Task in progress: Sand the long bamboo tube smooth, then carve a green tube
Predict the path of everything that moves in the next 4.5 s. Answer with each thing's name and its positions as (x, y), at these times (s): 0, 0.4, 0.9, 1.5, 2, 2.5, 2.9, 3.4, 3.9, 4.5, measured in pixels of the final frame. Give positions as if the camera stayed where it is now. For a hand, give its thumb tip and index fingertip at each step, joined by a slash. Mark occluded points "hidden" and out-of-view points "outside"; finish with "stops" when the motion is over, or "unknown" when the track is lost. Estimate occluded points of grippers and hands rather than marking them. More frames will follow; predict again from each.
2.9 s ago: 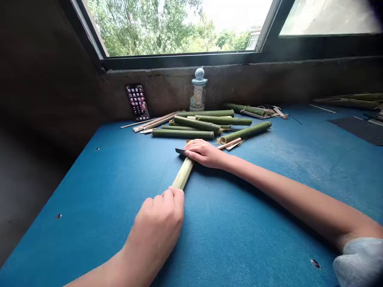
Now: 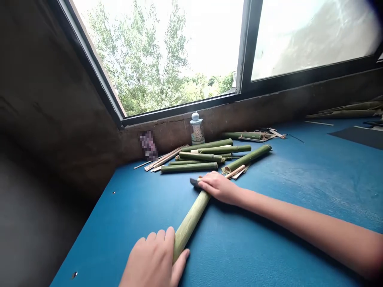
long pale green bamboo tube: (184, 233) (187, 228) (186, 226) (181, 218) (177, 231) (181, 223) (175, 223) (178, 221) (177, 219) (177, 229)
folded piece of sandpaper: (198, 182) (199, 183) (187, 204) (200, 177) (196, 183) (191, 189) (190, 188) (186, 194) (194, 180) (184, 198)
left hand: (181, 245)/(172, 250) (184, 239)/(176, 249) (178, 238)/(176, 242) (175, 234)/(165, 239) (172, 245)/(159, 255) (178, 235)/(169, 242) (178, 230)/(167, 237) (176, 231)/(171, 234) (175, 220)/(166, 230) (166, 188)/(162, 195)
right hand: (194, 192)/(198, 198) (195, 195)/(201, 201) (194, 204)/(196, 209) (200, 180)/(201, 185) (198, 187)/(199, 193) (192, 196)/(192, 202) (193, 192)/(190, 196) (194, 195)/(191, 198) (193, 188)/(191, 190) (189, 210)/(182, 211)

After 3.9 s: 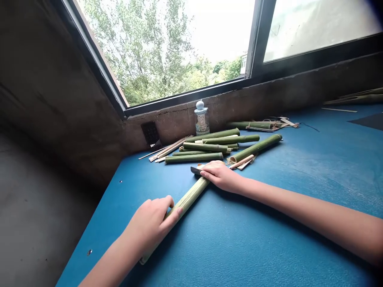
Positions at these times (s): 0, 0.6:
long pale green bamboo tube: (181, 207) (182, 217)
folded piece of sandpaper: (198, 170) (188, 188)
left hand: (180, 209)/(171, 217) (170, 178)/(166, 185)
right hand: (198, 178)/(195, 180) (193, 199)/(187, 200)

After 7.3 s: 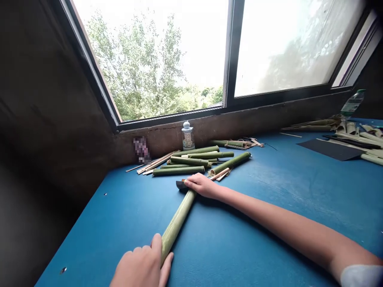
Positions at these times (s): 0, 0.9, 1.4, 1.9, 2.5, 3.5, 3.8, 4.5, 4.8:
long pale green bamboo tube: (174, 227) (174, 229) (166, 222) (165, 230) (160, 228) (165, 226) (165, 227) (165, 227) (168, 226)
folded piece of sandpaper: (183, 184) (184, 183) (177, 189) (181, 186) (174, 196) (172, 201) (171, 202) (176, 194) (182, 189)
left hand: (166, 251)/(157, 256) (166, 252)/(159, 252) (161, 230)/(154, 235) (161, 245)/(151, 251) (162, 233)/(150, 234) (163, 229)/(151, 239) (163, 231)/(151, 240) (161, 236)/(149, 248) (164, 237)/(148, 250)
right hand: (185, 184)/(191, 191) (185, 186)/(190, 194) (180, 193)/(182, 197) (184, 186)/(188, 192) (180, 198)/(184, 202) (177, 211)/(170, 210) (175, 214)/(166, 214) (180, 202)/(179, 206) (185, 189)/(189, 194)

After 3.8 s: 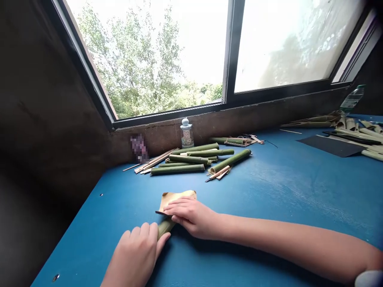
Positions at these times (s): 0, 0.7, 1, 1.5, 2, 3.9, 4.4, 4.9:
long pale green bamboo tube: (164, 228) (165, 228) (168, 227) (166, 230) (168, 229) (170, 235) hidden hidden
folded piece of sandpaper: (171, 203) (175, 194) (181, 188) (175, 193) (181, 186) (173, 205) (167, 214) (171, 201)
left hand: (163, 232)/(150, 242) (160, 237)/(147, 250) (163, 239)/(147, 253) (165, 239)/(149, 251) (165, 241)/(151, 252) (166, 242)/(153, 255) unknown
right hand: (174, 215)/(165, 214) (179, 202)/(178, 205) (185, 188)/(188, 193) (178, 193)/(182, 198) (181, 191)/(186, 198) (173, 209)/(180, 214) (171, 215)/(176, 218) (171, 210)/(174, 212)

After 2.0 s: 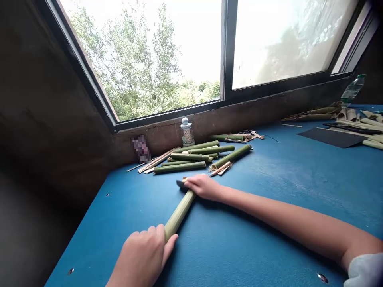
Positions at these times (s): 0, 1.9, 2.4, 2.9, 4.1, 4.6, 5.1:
folded piece of sandpaper: (183, 183) (177, 201) (171, 210) (174, 198) (181, 180) (179, 188) (182, 179)
right hand: (183, 189)/(189, 195) (177, 205)/(183, 210) (175, 211)/(179, 214) (175, 206)/(177, 209) (183, 184)/(182, 188) (184, 206)/(171, 193) (181, 192)/(173, 194)

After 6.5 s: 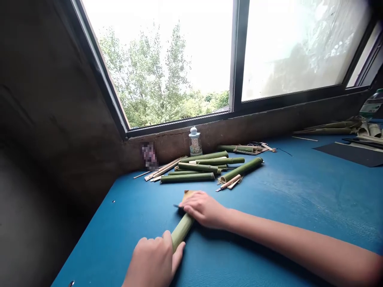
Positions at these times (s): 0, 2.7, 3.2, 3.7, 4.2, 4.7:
long pale green bamboo tube: (178, 234) hidden hidden hidden (174, 236) (165, 246)
folded piece of sandpaper: (186, 200) (180, 212) (191, 197) (175, 220) (187, 204) (192, 192)
right hand: (185, 207)/(181, 211) (185, 216)/(182, 221) (187, 209)/(188, 217) (182, 221)/(177, 224) (183, 225)/(175, 220) (195, 197)/(190, 198)

